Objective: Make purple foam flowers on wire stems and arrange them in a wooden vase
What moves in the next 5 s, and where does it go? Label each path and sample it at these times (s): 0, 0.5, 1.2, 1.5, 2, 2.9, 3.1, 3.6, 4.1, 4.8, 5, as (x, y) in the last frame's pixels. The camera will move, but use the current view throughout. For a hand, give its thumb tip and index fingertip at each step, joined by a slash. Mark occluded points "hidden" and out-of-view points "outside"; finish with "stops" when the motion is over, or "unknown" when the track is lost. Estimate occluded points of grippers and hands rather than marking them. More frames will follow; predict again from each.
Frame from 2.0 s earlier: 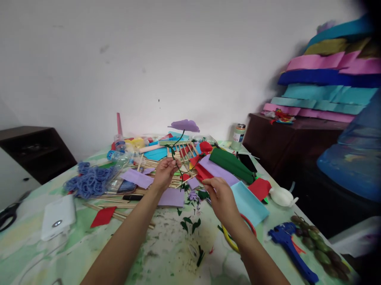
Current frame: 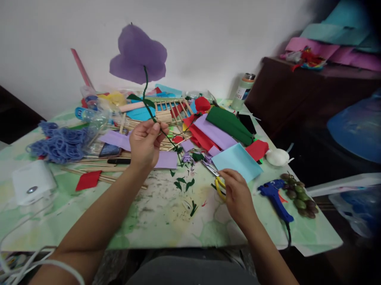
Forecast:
purple foam flower on green wire stem: (139, 57) (130, 59) (180, 119) (185, 126) (189, 130) stops
scissors with red and yellow handles: (218, 180) (227, 176) stops
left hand: (160, 124)/(155, 124) (156, 122)/(152, 121) (162, 145)/(162, 146) (164, 147)/(165, 147) (196, 177)/(197, 178) (187, 170)/(187, 164) (191, 175)/(189, 162) (186, 177)/(188, 162) (183, 173)/(184, 161) (188, 185)/(190, 181) (187, 184)/(189, 181)
right hand: (225, 182)/(217, 177) outside (210, 180)/(201, 181) (220, 164)/(205, 161) (232, 166)/(193, 167) (200, 175)/(197, 175) (194, 177)/(190, 176) (197, 181)/(195, 186) (242, 181)/(243, 178) (198, 178)/(193, 180) (199, 181)/(193, 183)

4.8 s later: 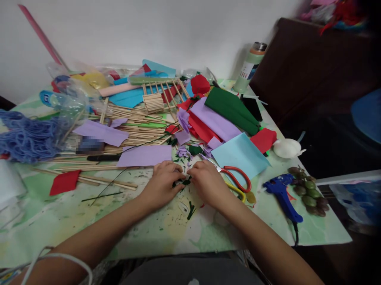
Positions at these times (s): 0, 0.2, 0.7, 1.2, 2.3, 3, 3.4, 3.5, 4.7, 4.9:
scissors with red and yellow handles: (233, 179) (233, 179) (233, 179) (233, 179) (228, 182) (211, 194) (211, 195) (211, 195) (212, 200) (212, 201)
small dark green leaf cutout: (185, 181) (185, 181) (186, 176) (182, 174) (172, 164) (187, 161) stops
left hand: (184, 185)/(187, 179) (182, 184)/(185, 179) (184, 179)/(187, 175) (184, 179)/(184, 175) (175, 166)/(171, 164) (190, 164)/(186, 160) (192, 166)/(188, 162) (193, 167)/(189, 163) (193, 169)/(190, 166) (192, 170)/(189, 166)
right hand: (195, 177)/(189, 178) (197, 179)/(190, 181) (193, 175)/(191, 180) (187, 173)/(185, 178) (233, 190)/(238, 173) (208, 203)/(210, 178) (207, 203)/(209, 180) (207, 202)/(209, 180) (208, 206)/(206, 186) (207, 208)/(206, 188)

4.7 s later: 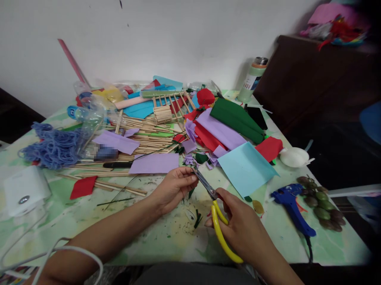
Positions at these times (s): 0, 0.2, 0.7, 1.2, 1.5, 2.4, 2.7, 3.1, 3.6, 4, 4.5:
scissors with red and yellow handles: (219, 208) (219, 209) (221, 210) (223, 209) (229, 205) (222, 205) (222, 205) (222, 205) (222, 206) (223, 206) (230, 187)
small dark green leaf cutout: (195, 172) (195, 172) (195, 174) (195, 178) (196, 178) (194, 176) (194, 176) (194, 176) (193, 176) (193, 177) (187, 169)
left hand: (200, 177)/(197, 174) (199, 178)/(196, 174) (198, 179)/(196, 174) (198, 178)/(195, 176) (197, 177)/(195, 175) (196, 176)/(194, 175) (196, 176)/(194, 176) (196, 176)/(194, 175) (195, 177)/(194, 175) (193, 177)/(193, 175) (189, 166)/(187, 167)
right hand: (215, 215)/(213, 194) (214, 216)/(212, 196) (217, 217)/(213, 197) (218, 217)/(215, 195) (222, 209)/(220, 193) (222, 212)/(217, 191) (221, 212)/(218, 192) (221, 212)/(217, 192) (221, 212)/(217, 191) (220, 211)/(218, 193) (235, 195)/(230, 178)

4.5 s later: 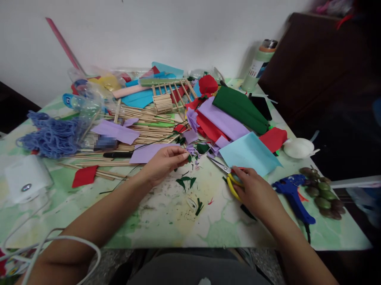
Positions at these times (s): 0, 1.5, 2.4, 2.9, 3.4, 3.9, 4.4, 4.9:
scissors with red and yellow handles: (232, 177) (242, 180) stops
small dark green leaf cutout: (189, 158) (186, 160) (194, 168) (201, 163) (201, 163) (199, 164) (192, 172) (193, 172)
small dark green leaf cutout: hidden (180, 182) (180, 182) (183, 179) (187, 176) (176, 167) (188, 172) (189, 173)
left hand: (191, 155)/(189, 156) (184, 159)/(182, 157) (192, 169)/(190, 169) (193, 183)/(195, 175) (190, 177)/(189, 177) (183, 164)/(180, 163) (189, 172)/(190, 168) (189, 173)/(192, 165)
right hand: (237, 184)/(232, 168) (202, 165)/(203, 174) (197, 168)/(197, 171) (206, 162)/(204, 167) (206, 162)/(204, 167) (204, 163)/(202, 168) (194, 171)/(194, 175) (196, 171)/(194, 175)

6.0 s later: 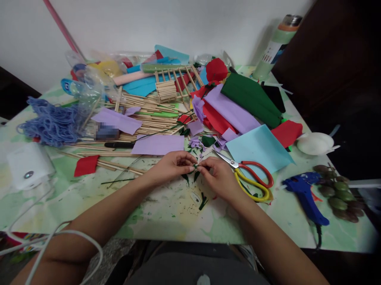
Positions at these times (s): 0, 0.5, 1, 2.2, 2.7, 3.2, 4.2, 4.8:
left hand: (195, 170)/(197, 164) (193, 163)/(194, 155) (197, 169)/(196, 160) (195, 168)/(197, 170) (196, 171)/(193, 171) (199, 172)/(196, 171) (197, 175)/(200, 153) (199, 175)/(201, 155)
right hand: (199, 168)/(197, 170) (212, 155)/(216, 168) (205, 162)/(203, 166) (204, 166)/(192, 168) (203, 165)/(195, 159) (199, 167)/(201, 170) (201, 166)/(199, 165) (197, 169)/(197, 168)

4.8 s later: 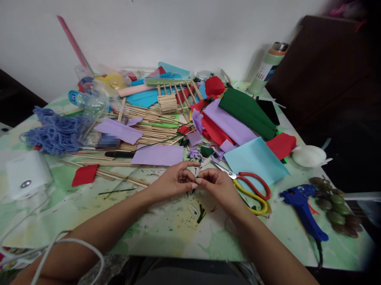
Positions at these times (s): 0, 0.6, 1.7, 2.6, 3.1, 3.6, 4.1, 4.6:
left hand: (198, 187)/(200, 166) (195, 181)/(196, 161) (196, 178)/(197, 178) (198, 177)/(192, 178) (200, 179)/(194, 177) (202, 179)/(195, 182) (201, 183)/(195, 184) (197, 178)/(194, 160)
right hand: (196, 180)/(196, 179) (210, 167)/(205, 172) (197, 175)/(204, 186) (197, 175)/(203, 189) (197, 175)/(201, 189) (196, 176)/(198, 192) (213, 165)/(209, 173) (203, 175)/(200, 180)

